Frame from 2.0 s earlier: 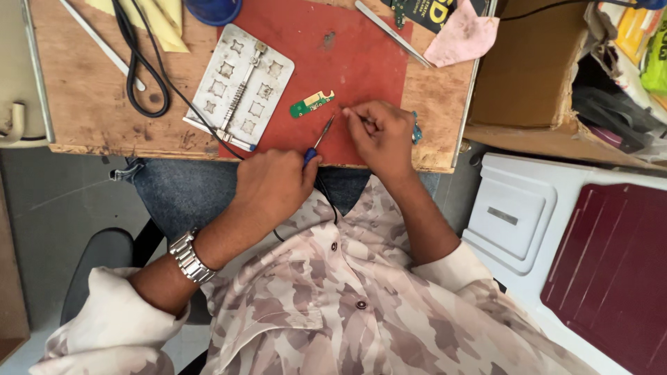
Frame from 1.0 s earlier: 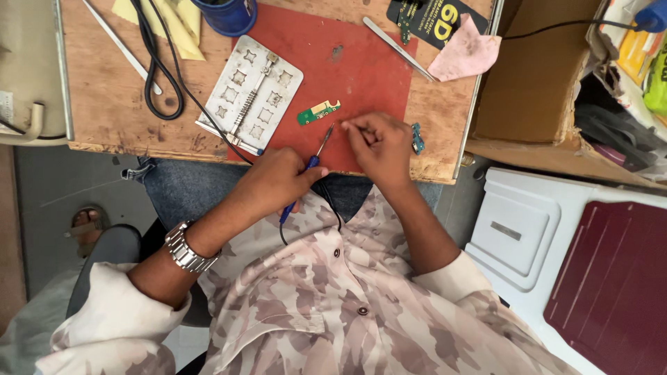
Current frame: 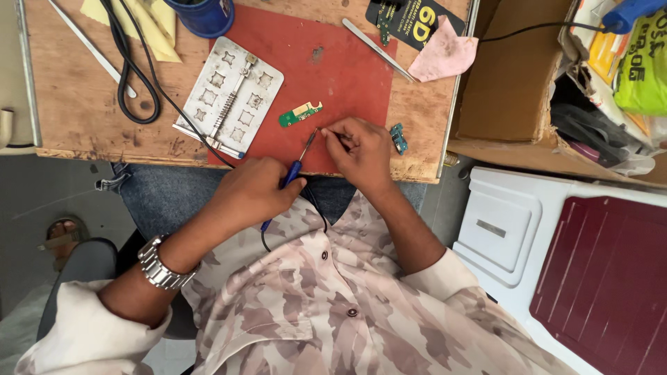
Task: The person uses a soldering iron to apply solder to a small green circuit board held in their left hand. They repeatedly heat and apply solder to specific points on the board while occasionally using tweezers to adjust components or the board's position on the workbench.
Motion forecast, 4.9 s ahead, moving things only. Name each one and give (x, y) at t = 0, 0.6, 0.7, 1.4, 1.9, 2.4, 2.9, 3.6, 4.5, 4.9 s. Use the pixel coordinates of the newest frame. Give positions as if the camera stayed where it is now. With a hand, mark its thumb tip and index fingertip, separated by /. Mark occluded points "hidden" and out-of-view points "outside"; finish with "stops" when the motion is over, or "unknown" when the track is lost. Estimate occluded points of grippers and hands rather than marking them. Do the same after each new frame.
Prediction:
scalpel blade: (335, 133) (335, 142) (337, 136) (337, 137) (330, 148) (329, 139) (332, 131) (330, 140) (339, 140) (336, 141)
left hand: (305, 186)/(280, 203) (301, 182)/(292, 198) (302, 186)/(290, 201) (304, 196)/(276, 200) (301, 192)/(279, 203) (294, 179)/(279, 203) (295, 173)/(286, 201) (299, 175)/(286, 200) (313, 193)/(280, 198) (312, 192)/(282, 192)
right hand: (328, 131)/(333, 133) (329, 135)/(332, 135) (332, 133)/(334, 133) (328, 135)/(330, 135) (320, 142)/(325, 141) (321, 134)/(324, 135) (325, 128)/(331, 129) (324, 132)/(330, 132) (331, 136)/(335, 138) (329, 136)/(335, 138)

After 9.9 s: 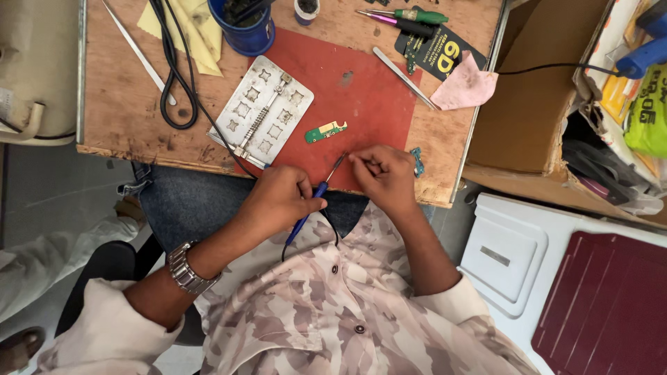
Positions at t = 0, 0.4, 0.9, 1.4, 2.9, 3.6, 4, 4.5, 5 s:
blue soldering iron: (319, 192) (318, 192) (317, 191) (318, 189) (329, 189) (368, 156) (429, 115) (436, 158) (419, 136)
scalpel blade: (361, 159) (361, 158) (359, 157) (358, 155) hidden (373, 106) stops
left hand: (321, 206)/(304, 204) (323, 207)/(303, 200) (322, 205)/(303, 204) (322, 203)/(302, 205) (327, 196)/(329, 206) (345, 166)/(342, 176) (310, 141)/(292, 132) (312, 139)/(343, 106) (305, 149)/(301, 131)
right hand: (354, 155)/(360, 158) (354, 156)/(358, 160) (354, 155)/(359, 158) (353, 152)/(359, 155) (390, 118)/(400, 86) (361, 166)/(371, 150) (452, 119)/(435, 112) (473, 148)/(447, 156) (444, 127)/(430, 132)

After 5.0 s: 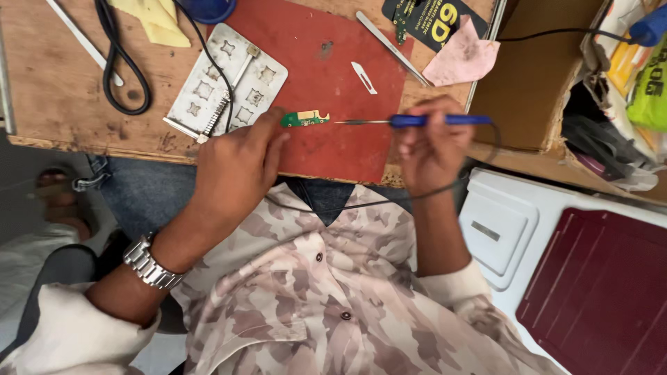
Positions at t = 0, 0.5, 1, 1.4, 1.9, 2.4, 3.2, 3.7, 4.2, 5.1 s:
blue soldering iron: (412, 121) (361, 121) (361, 120) (361, 120) (364, 120) (360, 120) (360, 120) (365, 120) (364, 120) (367, 132)
left hand: (285, 136)/(280, 116) (281, 131)/(280, 124) (280, 132)/(280, 121) (281, 131)/(281, 120) (281, 131)/(280, 120) (281, 131)/(282, 117) (282, 131)/(281, 119) (282, 131)/(281, 118) (284, 125)/(279, 133) (284, 135)/(284, 127)
right hand: (440, 111)/(424, 115) (371, 113)/(367, 116) (372, 111)/(368, 115) (374, 112)/(369, 114) (377, 109)/(373, 114) (370, 110)/(366, 114) (371, 111)/(367, 116) (378, 110)/(376, 116) (375, 110)/(372, 115) (377, 126)/(377, 128)

